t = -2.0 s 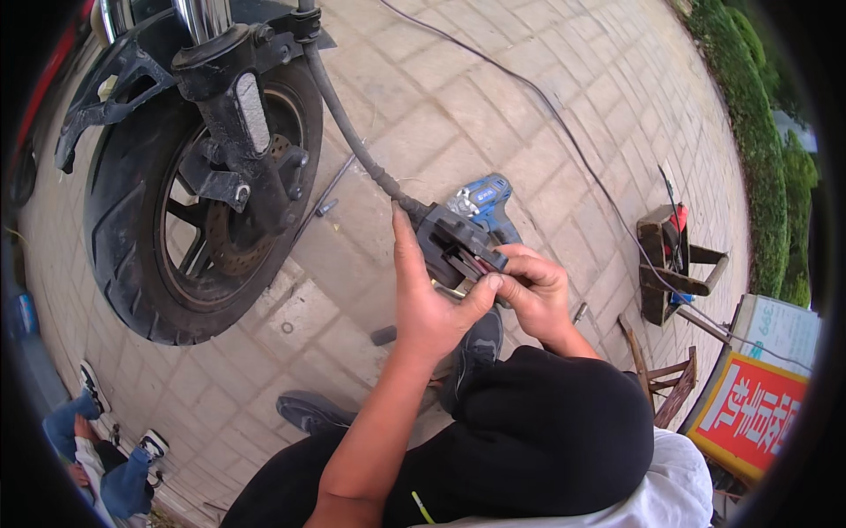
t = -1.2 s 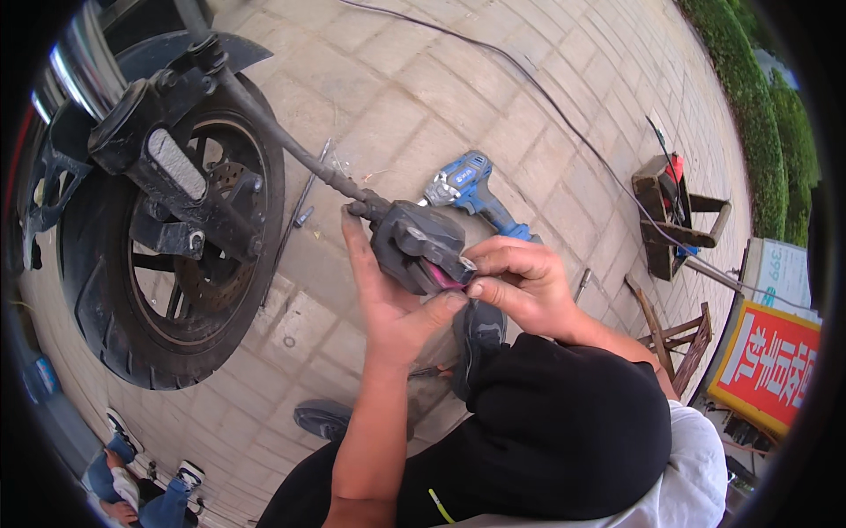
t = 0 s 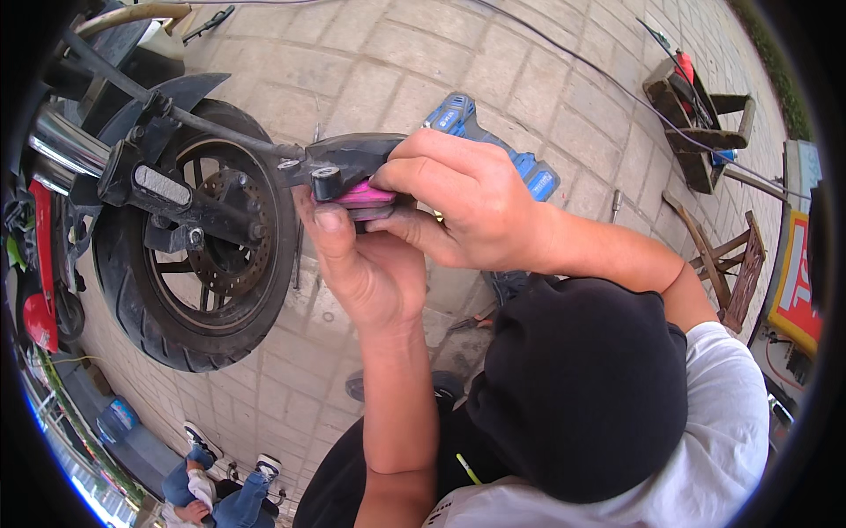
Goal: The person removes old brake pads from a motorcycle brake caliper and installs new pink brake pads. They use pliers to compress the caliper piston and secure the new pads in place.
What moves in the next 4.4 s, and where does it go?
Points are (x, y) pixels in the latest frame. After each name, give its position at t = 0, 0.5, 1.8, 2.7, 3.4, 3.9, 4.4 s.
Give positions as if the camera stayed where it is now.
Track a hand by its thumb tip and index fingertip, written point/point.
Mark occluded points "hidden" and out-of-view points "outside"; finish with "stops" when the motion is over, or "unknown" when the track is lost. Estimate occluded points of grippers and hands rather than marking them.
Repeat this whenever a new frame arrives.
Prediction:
black brake caliper with pink pads: (352, 178) (359, 180) (391, 195) (398, 195) (385, 204) (372, 191) (312, 177)
yellow and grey handled pliers: (438, 215) (438, 215) hidden hidden hidden hidden (457, 216)
left hand: (315, 211)/(326, 157) (318, 202)/(323, 155) (418, 213)/(335, 177) (437, 212)/(363, 177) (422, 230)/(363, 178) (342, 233)/(354, 171) (242, 201)/(282, 146)
right hand: (387, 220)/(387, 180) (398, 217)/(394, 143) (459, 215)/(429, 143) (442, 211)/(418, 153) (460, 214)/(426, 153) (472, 232)/(458, 200) (470, 236)/(472, 196)

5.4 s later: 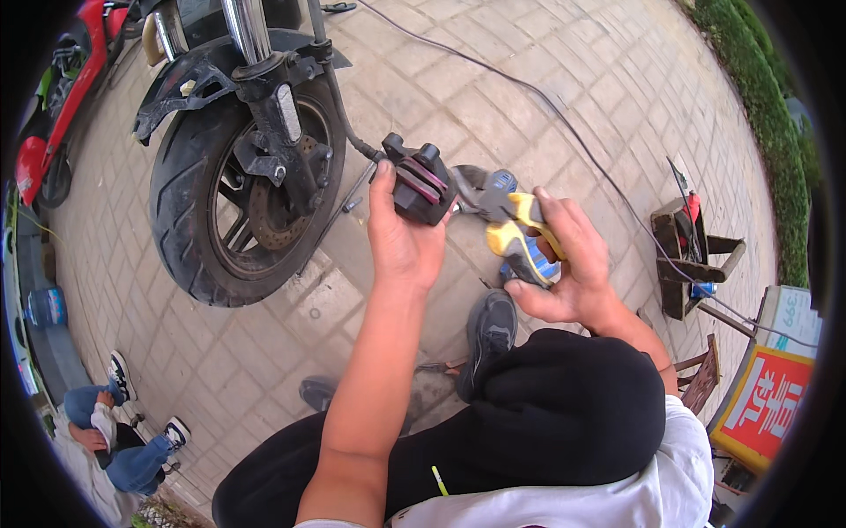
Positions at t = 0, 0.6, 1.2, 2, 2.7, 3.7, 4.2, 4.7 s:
yellow and grey handled pliers: (510, 224) (479, 210) (505, 206) (495, 225) (514, 243) (512, 205) (495, 231) (501, 225)
left hand: (377, 166)/(413, 157) (372, 177)/(407, 159) (376, 182)/(408, 160) (373, 184)/(406, 166) (373, 179)/(406, 159) (364, 166)/(411, 150) (373, 173)/(415, 151) (378, 192)/(413, 169)
right hand: (509, 281)/(530, 192) (493, 269)/(504, 180) (506, 266)/(501, 195) (502, 276)/(505, 203) (499, 274)/(522, 209) (513, 259)/(527, 189) (504, 276)/(512, 207) (497, 268)/(517, 200)

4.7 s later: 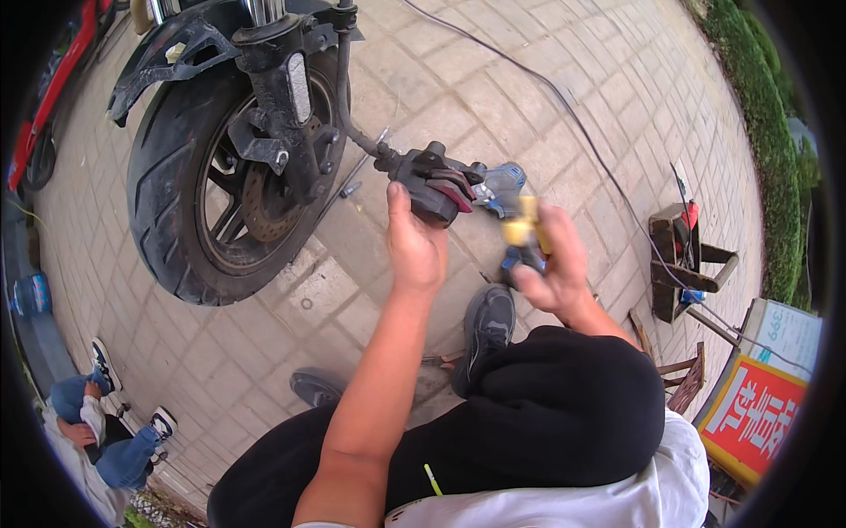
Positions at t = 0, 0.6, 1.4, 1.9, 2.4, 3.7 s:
black brake caliper with pink pads: (432, 185) (428, 178) (434, 185) (424, 181) (413, 193) (420, 190)
yellow and grey handled pliers: (518, 224) (478, 210) (528, 227) (574, 243) (493, 230) (499, 216)
left hand: (386, 181)/(425, 156) (385, 180)/(422, 155) (403, 182)/(439, 161) (375, 175)/(412, 148) (374, 185)/(403, 164) (385, 185)/(406, 164)
right hand: (511, 269)/(538, 200) (501, 256)/(513, 187) (523, 277)/(550, 203) (537, 288)/(579, 203) (502, 275)/(505, 212) (493, 259)/(487, 204)

